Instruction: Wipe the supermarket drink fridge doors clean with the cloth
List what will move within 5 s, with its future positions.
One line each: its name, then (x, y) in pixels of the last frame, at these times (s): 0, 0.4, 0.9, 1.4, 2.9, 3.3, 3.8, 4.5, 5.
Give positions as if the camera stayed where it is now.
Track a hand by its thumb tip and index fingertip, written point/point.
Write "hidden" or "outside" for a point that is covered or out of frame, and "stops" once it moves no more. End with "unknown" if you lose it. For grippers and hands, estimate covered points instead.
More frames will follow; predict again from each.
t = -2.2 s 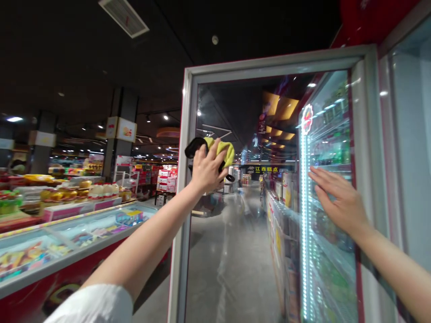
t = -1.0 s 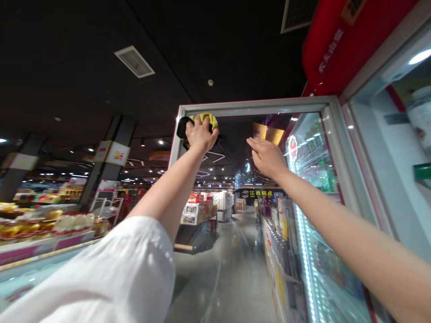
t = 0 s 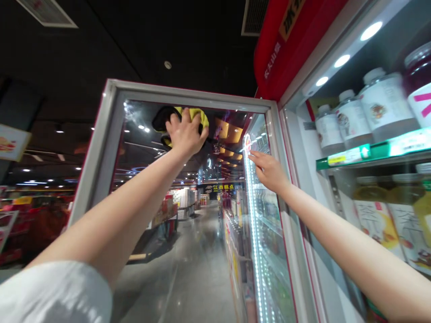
yellow and black cleaning cloth: (181, 123) (233, 135) (255, 132) (210, 153) (36, 93) outside hidden hidden hidden
red-framed glass fridge door: (199, 220) (199, 220) (199, 220) (199, 220) outside hidden hidden hidden hidden
left hand: (210, 131)/(205, 117) (252, 148)/(254, 134) (274, 147)/(275, 132) (233, 168)/(231, 149) (49, 109)/(66, 93) outside unknown
right hand: (256, 166)/(244, 158) (272, 160)/(260, 152) (295, 154)/(284, 148) (271, 166)/(258, 160) (123, 198)/(112, 189) unknown

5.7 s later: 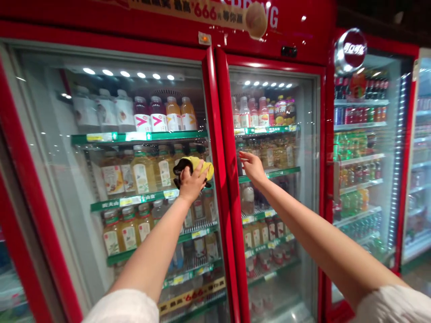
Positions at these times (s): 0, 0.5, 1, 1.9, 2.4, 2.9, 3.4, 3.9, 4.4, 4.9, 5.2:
yellow and black cleaning cloth: (194, 170) (220, 164) (219, 172) (242, 229) (388, 282) outside outside outside outside outside outside
red-framed glass fridge door: (273, 197) (273, 197) (273, 197) (301, 197) outside outside outside (411, 131) (411, 131) (401, 115) (388, 115)
left hand: (204, 180)/(209, 167) (228, 176)/(231, 160) (226, 183)/(230, 168) (242, 237)/(246, 222) (384, 299)/(406, 287) outside outside outside outside outside outside
right hand: (242, 164)/(236, 153) (240, 176)/(235, 167) (237, 174)/(235, 172) (258, 179)/(264, 186) outside outside outside outside outside outside outside

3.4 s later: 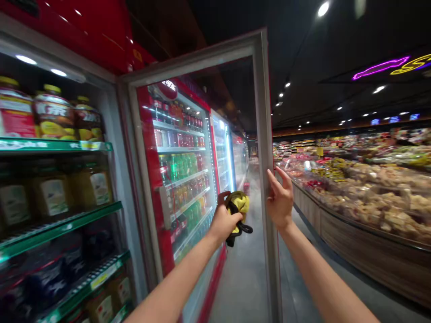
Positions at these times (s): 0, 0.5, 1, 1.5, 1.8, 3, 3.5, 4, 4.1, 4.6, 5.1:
yellow and black cleaning cloth: (236, 211) (241, 156) (236, 130) (240, 107) (230, 103) (243, 96) (229, 97) (207, 105) (199, 121) (184, 131) (173, 131)
red-framed glass fridge door: (205, 193) (186, 175) (186, 175) (186, 158) (180, 157) (172, 159) (177, 163) (182, 168) (183, 168) (187, 172) (186, 173)
left hand: (242, 215)/(234, 195) (235, 167)/(244, 154) (225, 147)/(231, 140) (217, 140)/(216, 125) (209, 133)/(206, 117) (208, 136)/(205, 121) (204, 138)/(199, 120) (188, 136)/(178, 119) (186, 138)/(177, 120) (178, 146)/(168, 129) (171, 153)/(161, 136)
right hand: (271, 188)/(267, 171) (239, 162)/(239, 143) (236, 134)/(229, 127) (238, 119)/(236, 101) (229, 114)/(231, 94) (238, 106)/(240, 92) (225, 107)/(227, 93) (209, 115)/(206, 101) (203, 129)/(195, 117) (185, 139)/(179, 129) (176, 136)/(167, 130)

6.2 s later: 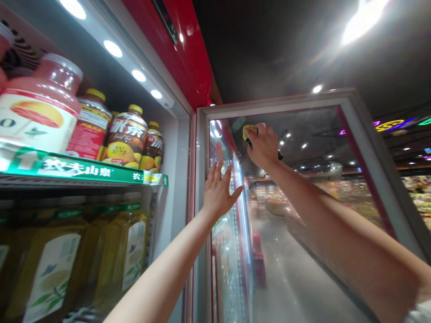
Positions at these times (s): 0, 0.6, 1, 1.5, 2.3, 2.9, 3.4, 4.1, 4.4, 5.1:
yellow and black cleaning cloth: (255, 137) (231, 154) (223, 157) (222, 161) (210, 143) (213, 169) (218, 201) (225, 251) (223, 242) (219, 133)
red-framed glass fridge door: (286, 215) (292, 225) (289, 219) (293, 218) (288, 212) (295, 223) (297, 226) (295, 225) (300, 224) (297, 214)
left hand: (241, 187)/(232, 165) (233, 186)/(227, 167) (224, 189)/(219, 172) (223, 197)/(220, 179) (216, 206)/(215, 186) (217, 226)/(210, 201) (215, 253)/(207, 228) (212, 312)/(212, 285) (214, 298)/(213, 270) (214, 204)/(214, 184)
right hand: (251, 145)/(245, 132) (230, 160)/(219, 155) (221, 163)/(211, 161) (220, 165)/(210, 166) (208, 147)/(194, 145) (206, 177)/(195, 176) (210, 215)/(196, 214) (207, 271)/(197, 264) (204, 260)/(196, 255) (219, 139)/(207, 131)

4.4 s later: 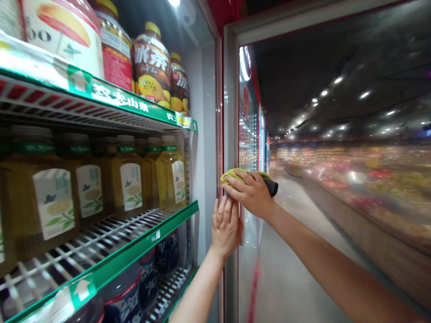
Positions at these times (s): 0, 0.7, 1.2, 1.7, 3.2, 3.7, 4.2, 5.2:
yellow and black cleaning cloth: (246, 180) (248, 62) (258, 121) (262, 106) (292, 98) (316, 79) (369, 82) (370, 75)
red-framed glass fridge door: (330, 170) (331, 160) (336, 167) (329, 168) (328, 169) (322, 171) (320, 170) (316, 167)
left hand: (236, 216)/(237, 199) (238, 149)/(240, 128) (239, 160)/(236, 138) (239, 143)/(238, 120) (258, 118)/(261, 95) (266, 121)/(267, 99) (281, 120)/(283, 97) (319, 115)/(325, 87)
right hand: (230, 191)/(222, 187) (248, 71)/(233, 59) (243, 136)/(235, 139) (251, 118)/(244, 105) (275, 101)/(266, 93) (304, 87)/(286, 83) (348, 87)/(339, 72) (354, 87)/(338, 77)

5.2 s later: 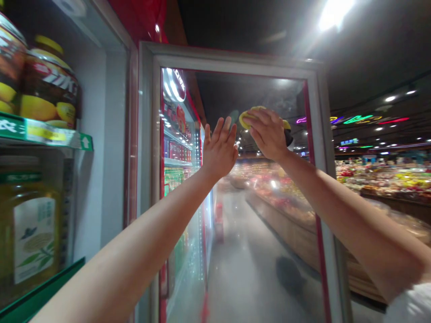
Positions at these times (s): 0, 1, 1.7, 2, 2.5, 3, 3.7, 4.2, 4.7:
yellow and black cleaning cloth: (261, 123) (282, 119) (305, 126) (312, 119) (315, 121) (313, 127) (303, 133) (289, 140) (271, 144)
red-framed glass fridge door: (239, 193) (225, 183) (219, 173) (218, 173) (215, 170) (216, 168) (215, 168) (220, 166) (229, 163)
left hand: (236, 147)/(237, 126) (254, 146)/(257, 127) (266, 150)/(271, 132) (268, 149)/(272, 132) (271, 152)/(275, 132) (270, 152)/(274, 133) (267, 153)/(272, 134) (260, 156)/(267, 136) (251, 156)/(258, 132)
right hand: (254, 129)/(245, 120) (277, 123)/(269, 110) (300, 127)/(299, 111) (308, 125)/(298, 111) (314, 128)/(303, 116) (312, 132)/(303, 119) (299, 140)/(293, 125) (282, 144)/(280, 129) (264, 148)/(260, 135)

